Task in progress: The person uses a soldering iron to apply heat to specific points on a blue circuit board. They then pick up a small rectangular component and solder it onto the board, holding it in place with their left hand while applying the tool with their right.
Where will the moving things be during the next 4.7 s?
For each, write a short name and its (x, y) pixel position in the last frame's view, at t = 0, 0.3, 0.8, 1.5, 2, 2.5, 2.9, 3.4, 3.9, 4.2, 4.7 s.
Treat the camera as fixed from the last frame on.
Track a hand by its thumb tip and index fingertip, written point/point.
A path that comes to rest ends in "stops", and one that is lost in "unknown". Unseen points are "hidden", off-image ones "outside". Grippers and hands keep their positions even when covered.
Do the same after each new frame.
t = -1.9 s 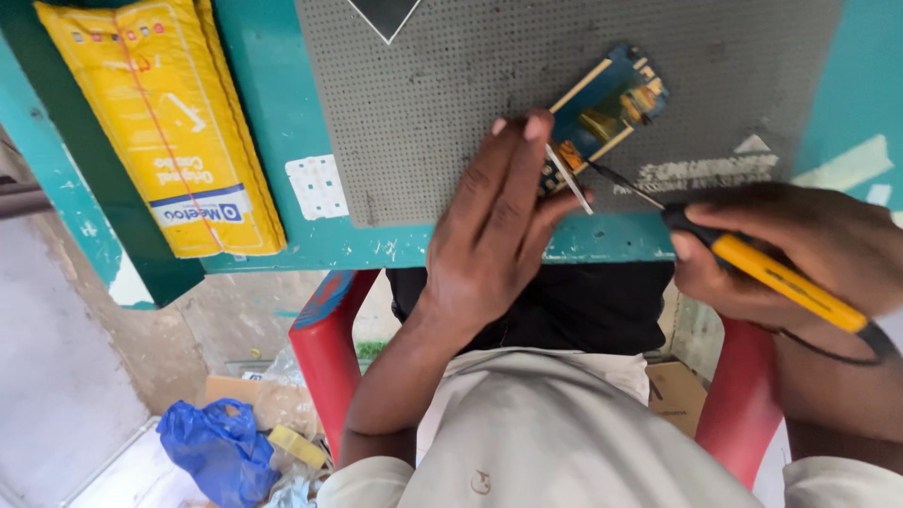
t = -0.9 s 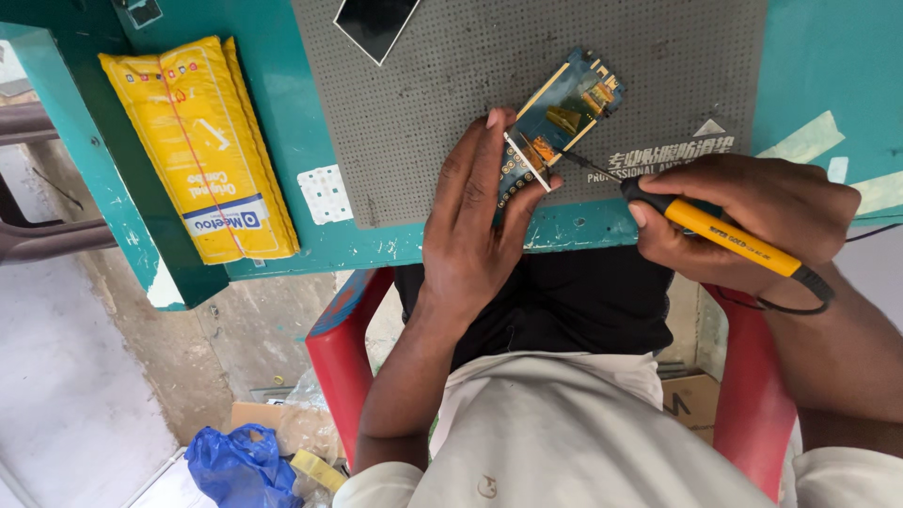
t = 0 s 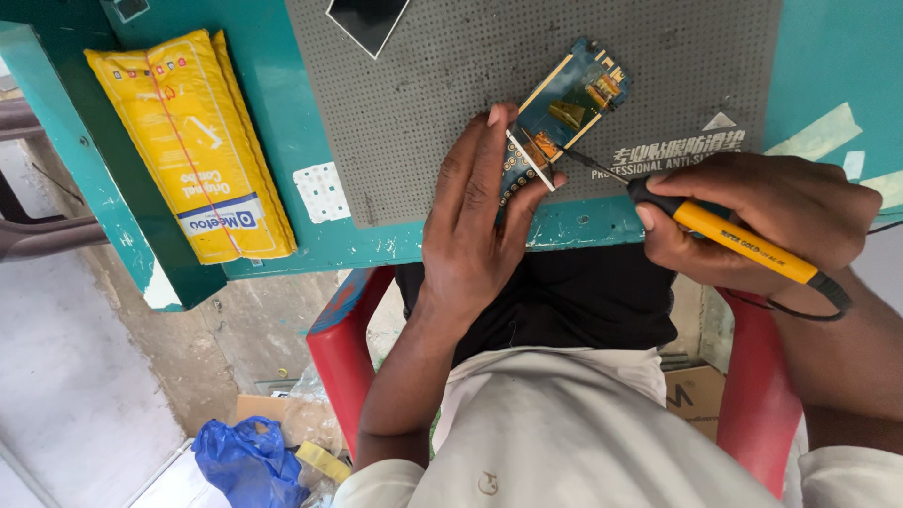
yellow and black soldering iron: (704, 223) (704, 223) (706, 222) (704, 221) (699, 221) (693, 218) (692, 219) (696, 220) (685, 215) (690, 220) (691, 222)
right hand: (635, 204)/(668, 178) (634, 204)/(670, 179) (635, 208)/(672, 177) (632, 204)/(670, 176) (629, 206)/(665, 175) (627, 202)/(661, 172) (624, 202)/(659, 174) (626, 206)/(661, 177) (626, 195)/(652, 165) (625, 202)/(655, 174) (626, 212)/(658, 180)

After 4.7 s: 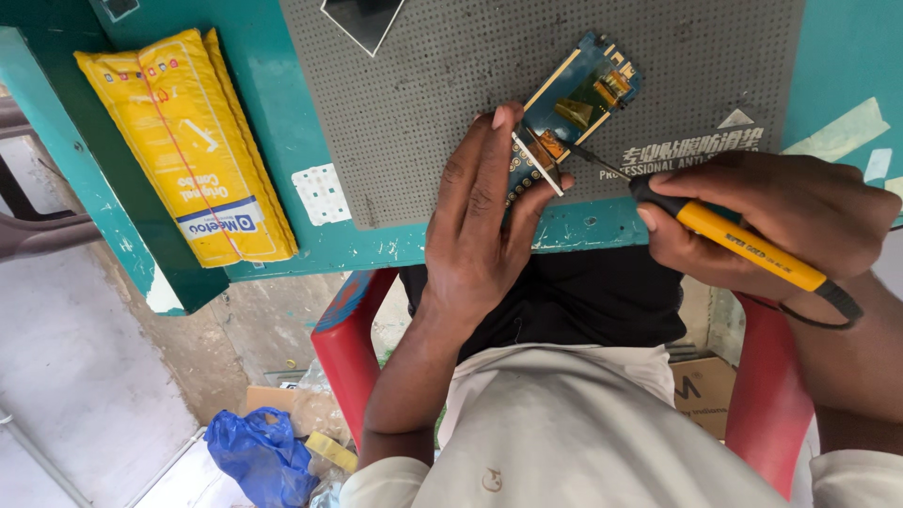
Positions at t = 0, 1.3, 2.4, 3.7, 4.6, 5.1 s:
yellow and black soldering iron: (705, 223) (692, 223) (693, 220) (700, 224) (723, 217) (779, 187)
small rectangular LCD screen: (539, 161) (534, 162) (533, 160) (532, 159) (520, 157) (516, 164)
left hand: (557, 180)/(500, 114) (557, 183)/(497, 117) (553, 181)/(495, 115) (553, 178)/(494, 116) (550, 177)/(479, 119) (538, 188)/(482, 152)
right hand: (636, 212)/(670, 179) (630, 204)/(661, 175) (631, 203)/(660, 172) (632, 208)/(662, 180) (654, 208)/(682, 170) (718, 170)/(751, 141)

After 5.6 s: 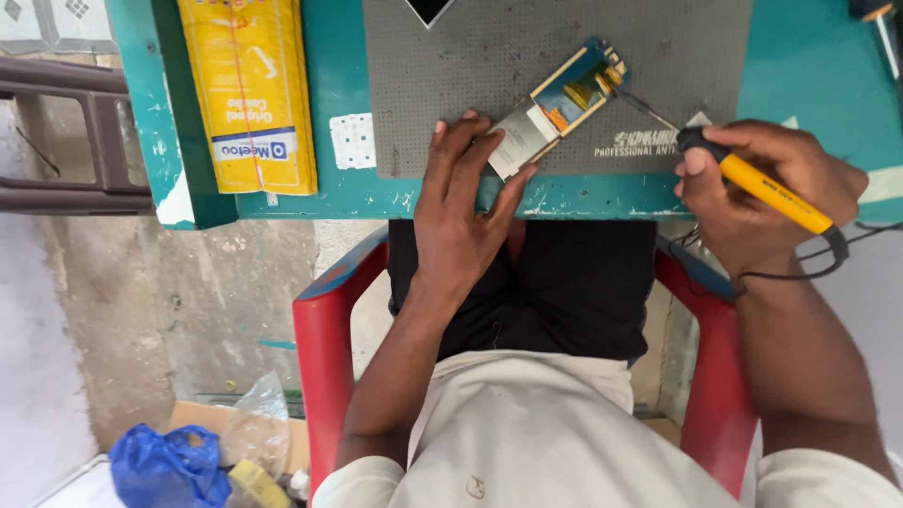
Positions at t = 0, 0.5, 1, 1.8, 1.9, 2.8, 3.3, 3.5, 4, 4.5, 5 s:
yellow and black soldering iron: (736, 171) (691, 169) (644, 163) (690, 161) (699, 166) (715, 278) (705, 269) (703, 262) (695, 238) (674, 203) (668, 247)
blue phone circuit board: (567, 99) (565, 102) (563, 95) (567, 108) (565, 112) (558, 137) (553, 139) (551, 139) (554, 134) (560, 122) (562, 102)
small rectangular LCD screen: (518, 141) (518, 143) (518, 138) (516, 150) (514, 153) (506, 181) (502, 182) (501, 183) (502, 177) (504, 162) (513, 143)
left hand: (529, 174)/(500, 138) (525, 178)/(502, 147) (525, 177)/(503, 145) (515, 180)/(494, 154) (512, 182)/(489, 157) (506, 203)/(484, 182) (498, 205)/(479, 187) (499, 204)/(480, 188) (500, 205)/(481, 183) (514, 200)/(480, 159) (523, 188)/(485, 129)
right hand: (678, 133)/(710, 118) (635, 149)/(650, 132) (606, 155)/(601, 138) (633, 171)/(652, 135) (645, 182)/(660, 139) (677, 275)/(659, 274) (667, 263)/(652, 264) (666, 249)/(650, 257) (667, 222)/(653, 240) (632, 228)/(652, 155) (633, 254)/(654, 207)

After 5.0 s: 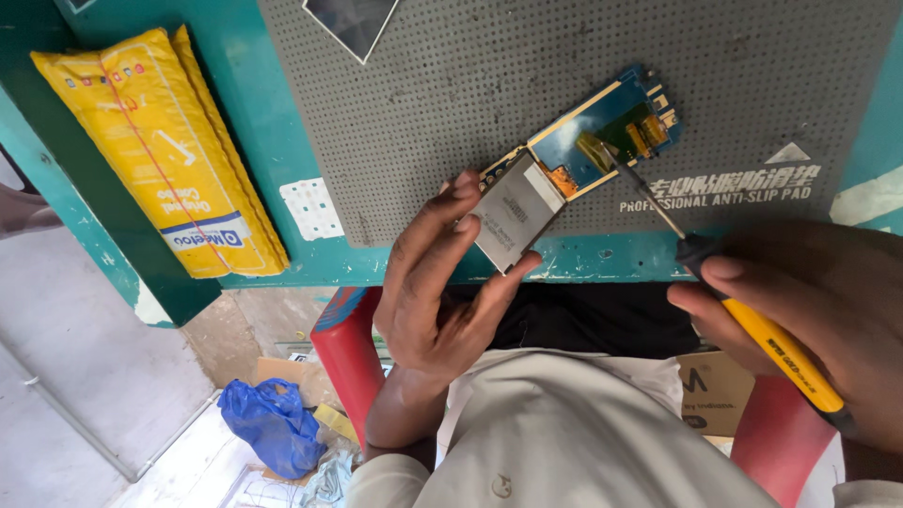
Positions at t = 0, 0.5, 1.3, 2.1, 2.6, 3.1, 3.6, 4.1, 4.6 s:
small rectangular LCD screen: (515, 212) (519, 208) (527, 213) (528, 213) (533, 213) stops
left hand: (534, 257)/(469, 217) (544, 257)/(471, 197) (563, 237)/(486, 171) (572, 236)/(487, 165) (572, 235)/(493, 165) (573, 235)/(495, 163) stops
right hand: (687, 300)/(720, 261) (687, 307)/(717, 279) (688, 312)/(714, 273) (692, 312)/(704, 273) (681, 312)/(695, 262) (689, 314)/(694, 268) (695, 316)/(700, 272) (696, 314)/(707, 273) (698, 322)/(705, 272)

